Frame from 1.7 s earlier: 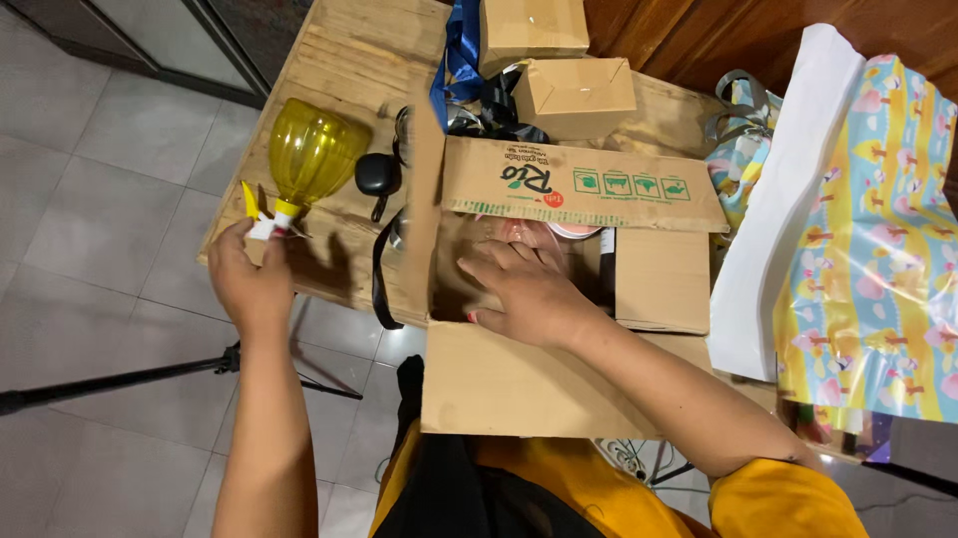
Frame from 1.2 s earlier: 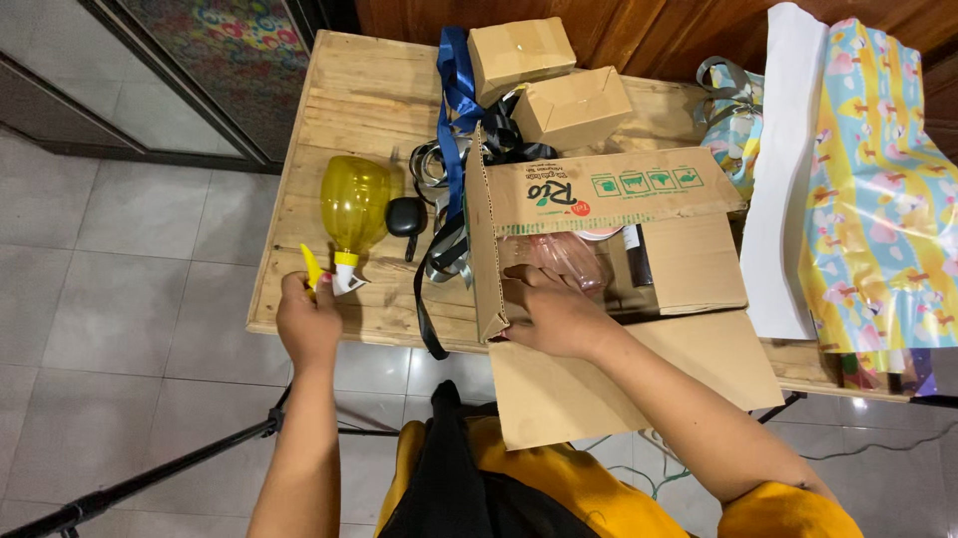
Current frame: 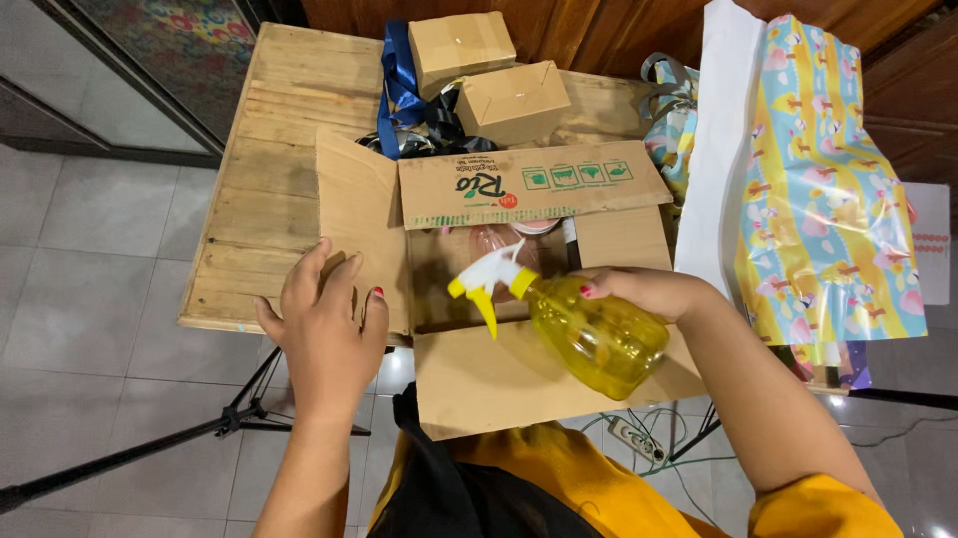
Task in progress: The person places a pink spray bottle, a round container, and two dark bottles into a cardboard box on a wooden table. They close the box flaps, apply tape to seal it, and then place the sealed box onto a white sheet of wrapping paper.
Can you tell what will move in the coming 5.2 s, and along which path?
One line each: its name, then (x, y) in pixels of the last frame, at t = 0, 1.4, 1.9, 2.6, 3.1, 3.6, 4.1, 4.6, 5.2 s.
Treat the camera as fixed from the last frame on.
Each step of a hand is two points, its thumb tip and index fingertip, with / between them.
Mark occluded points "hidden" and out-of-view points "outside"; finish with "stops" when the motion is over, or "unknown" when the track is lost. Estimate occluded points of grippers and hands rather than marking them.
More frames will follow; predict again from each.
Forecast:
yellow spray bottle: (584, 326) (447, 260) stops
large Rio cardboard box: (531, 262) (538, 256) (535, 261) (534, 267) (521, 244) (526, 233) (518, 248) (532, 252) (515, 234)
left hand: (379, 300)/(361, 264) (461, 288)/(430, 226) (501, 322)/(478, 260) (426, 354)/(428, 286) (419, 300)/(394, 254) (421, 291)/(395, 255) (434, 312)/(403, 283) (459, 345)/(406, 307) (489, 233)/(423, 144)
right hand: (583, 290)/(553, 296) (511, 282)/(507, 247) (528, 278)/(525, 240) (677, 352)/(685, 304) (644, 268)/(648, 239) (633, 264)/(643, 235) (626, 277)/(644, 249) (732, 279)/(696, 264) (764, 262)/(677, 267)

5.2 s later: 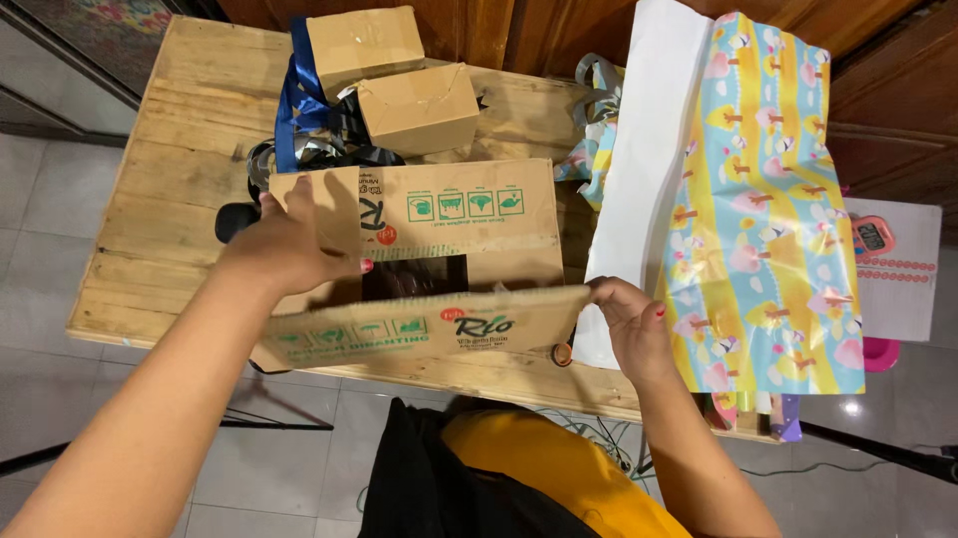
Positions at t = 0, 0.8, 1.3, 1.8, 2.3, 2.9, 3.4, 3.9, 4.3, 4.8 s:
large Rio cardboard box: (416, 266) (400, 264) (401, 251) (410, 237) (416, 267) (426, 260) (415, 258) (420, 265) (421, 272) (423, 276)
white sheet of wrapping paper: (641, 179) (641, 179) (641, 179) (641, 179) (641, 179) (641, 179) (641, 179) (655, 150) (648, 160) (656, 168)
small yellowish tape roll: hidden hidden hidden hidden hidden hidden hidden (618, 216) (604, 225) (586, 235)
left hand: (371, 272)/(299, 174) (255, 246)/(216, 175) (269, 282)/(262, 228) (205, 261)/(291, 247) (330, 311)/(266, 258) (395, 294)/(371, 246) (408, 283)/(378, 241) (412, 285)/(381, 244) stops
right hand: (668, 308)/(587, 304) (529, 299)/(512, 281) (477, 210)/(504, 123) (515, 164)/(525, 123) (549, 203)/(542, 166) (559, 375)/(602, 303) (597, 312)/(641, 275) (677, 284)/(677, 262) (598, 266)/(606, 270) (596, 250)/(604, 232)

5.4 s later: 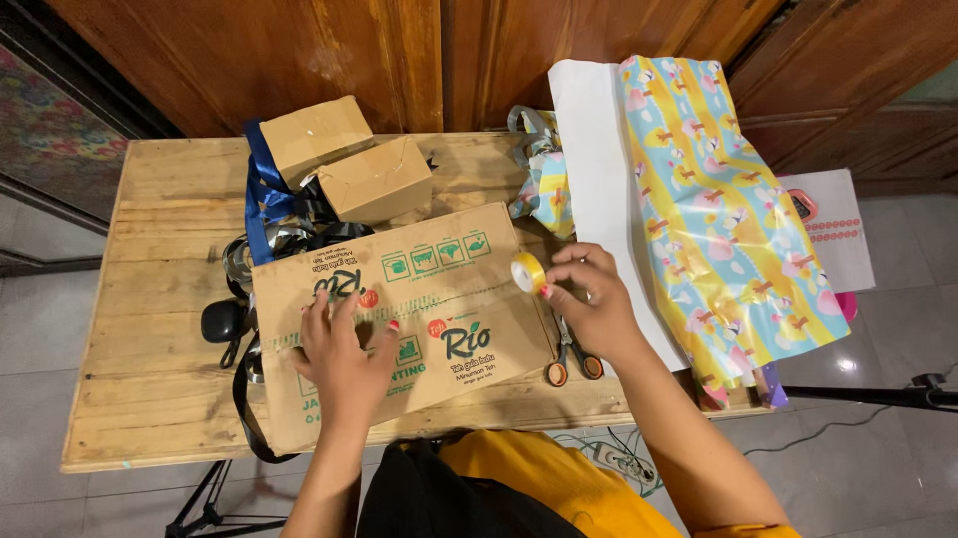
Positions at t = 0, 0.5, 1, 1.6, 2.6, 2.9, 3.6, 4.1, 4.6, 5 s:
small yellowish tape roll: (527, 273) (467, 351) (472, 372) (462, 380) (468, 377) (474, 389) (467, 384) (452, 362) (460, 378) (457, 381)
left hand: (393, 331)/(359, 292) (476, 371)/(466, 324) (461, 389)/(465, 337) (459, 401)/(457, 346) (454, 392)/(451, 363) (457, 397)/(458, 357) (455, 400)/(456, 360) (447, 381)/(438, 347) (445, 374)/(453, 348) (443, 370)/(454, 354)
right hand: (545, 294)/(548, 282) (500, 373)/(492, 354) (493, 402)/(486, 380) (489, 408)/(479, 389) (493, 407)/(481, 387) (502, 410)/(479, 391) (495, 408)/(477, 387) (476, 401)/(455, 361) (484, 398)/(471, 374) (473, 400)/(462, 366)

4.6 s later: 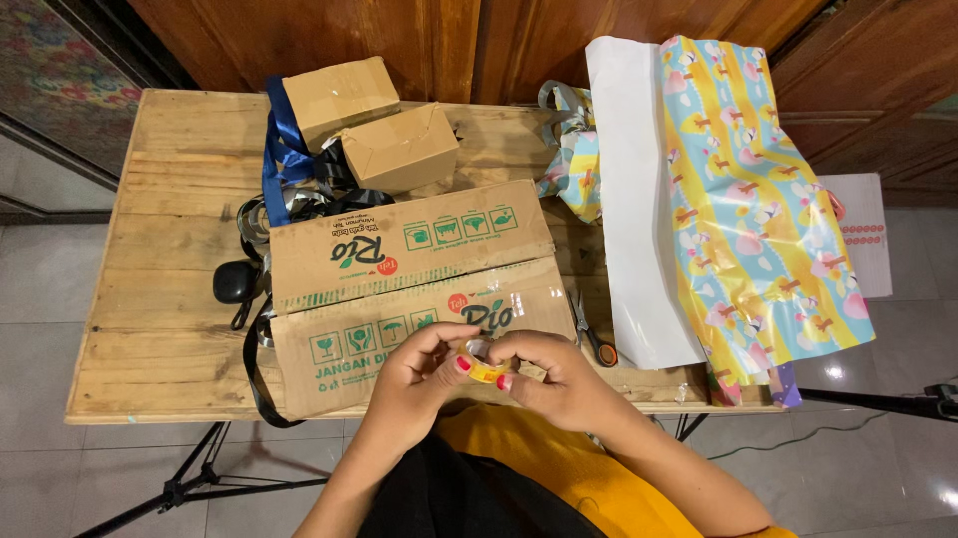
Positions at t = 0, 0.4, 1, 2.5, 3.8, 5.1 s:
left hand: (468, 360)/(476, 334) (466, 355)/(475, 340) (484, 375)/(481, 350) (466, 351)/(474, 369) (467, 349)/(485, 357) (463, 345)/(471, 381)
right hand: (505, 386)/(493, 361) (496, 387)/(486, 353) (495, 376)/(495, 355) (498, 380)/(481, 372) (499, 393)/(481, 373) (498, 389)/(479, 386)

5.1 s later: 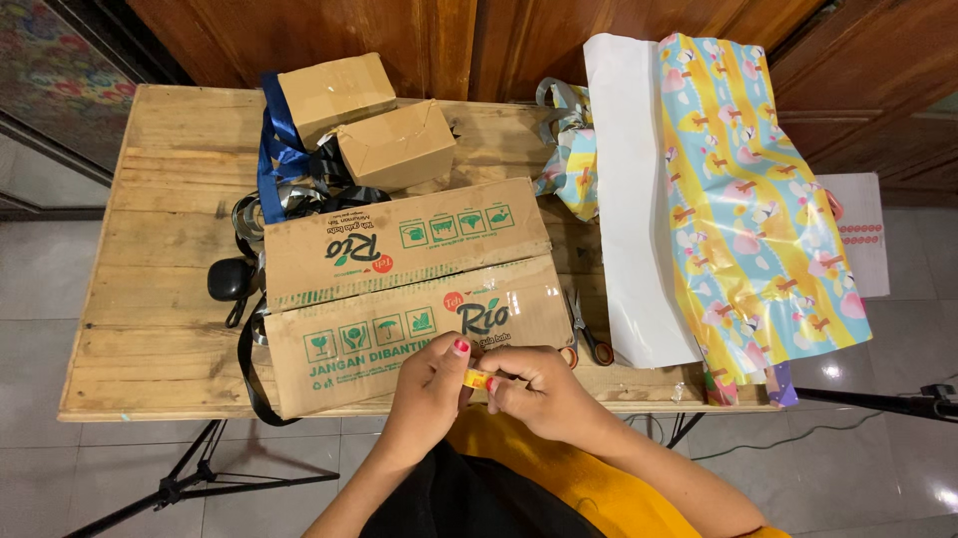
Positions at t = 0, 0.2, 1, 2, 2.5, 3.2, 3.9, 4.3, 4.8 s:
small yellowish tape roll: (477, 378) (478, 377) (475, 377) (476, 374) (479, 377) (479, 372) (461, 351) (460, 351) (468, 358)
left hand: (460, 341)/(468, 378) (463, 344)/(469, 377) (463, 344)/(474, 373) (479, 380)/(487, 355) (470, 363)/(483, 356) (461, 354)/(483, 358) (465, 357)/(466, 328) (478, 361)/(456, 322) (489, 373)/(462, 328)
right hand: (495, 386)/(476, 382) (496, 385)/(477, 382) (489, 386)/(481, 388) (494, 389)/(480, 375) (504, 383)/(482, 375) (506, 375)/(479, 375) (491, 362)/(490, 346) (492, 354)/(487, 347) (497, 361)/(503, 350)

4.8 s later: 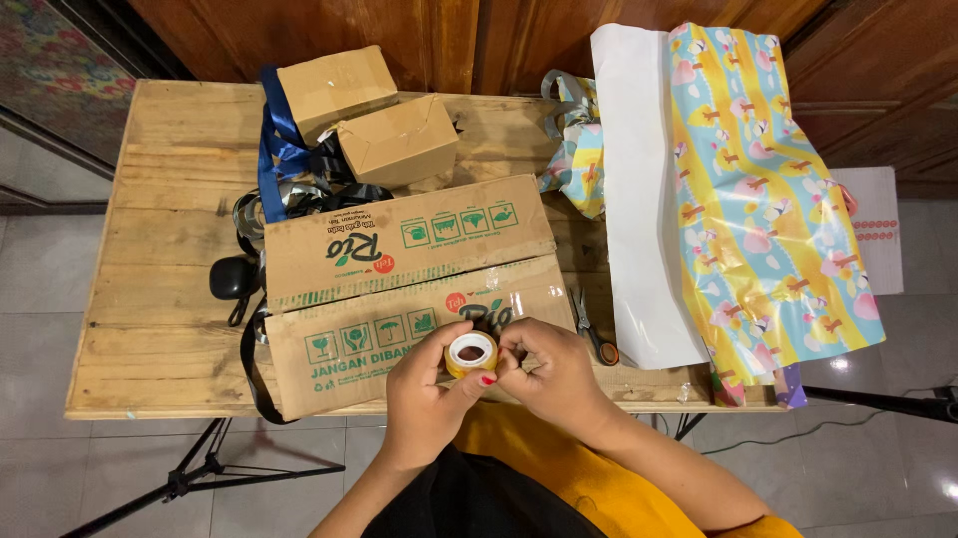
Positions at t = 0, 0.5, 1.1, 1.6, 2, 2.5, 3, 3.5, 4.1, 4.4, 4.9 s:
small yellowish tape roll: (470, 354) (469, 352) (475, 358) (461, 357) (468, 352) (488, 372) (467, 391) (454, 393) (458, 400) (453, 409) (412, 338)
left hand: (491, 370)/(465, 324) (496, 375)/(461, 318) (494, 383)/(468, 327) (484, 378)/(457, 326) (490, 379)/(458, 322) (488, 395)/(496, 347) (469, 368)/(482, 358) (466, 354)/(472, 363) (475, 376)/(479, 363) (476, 385)/(480, 370) (419, 350)/(406, 333)
right hand: (500, 358)/(506, 347) (505, 355)/(505, 344) (508, 355)/(515, 350) (500, 365)/(497, 348) (504, 352)/(505, 344) (530, 316)/(533, 315) (520, 319)/(525, 318) (517, 317)/(520, 311) (537, 311)/(480, 339) (502, 342)/(495, 346) (499, 309)/(495, 314)

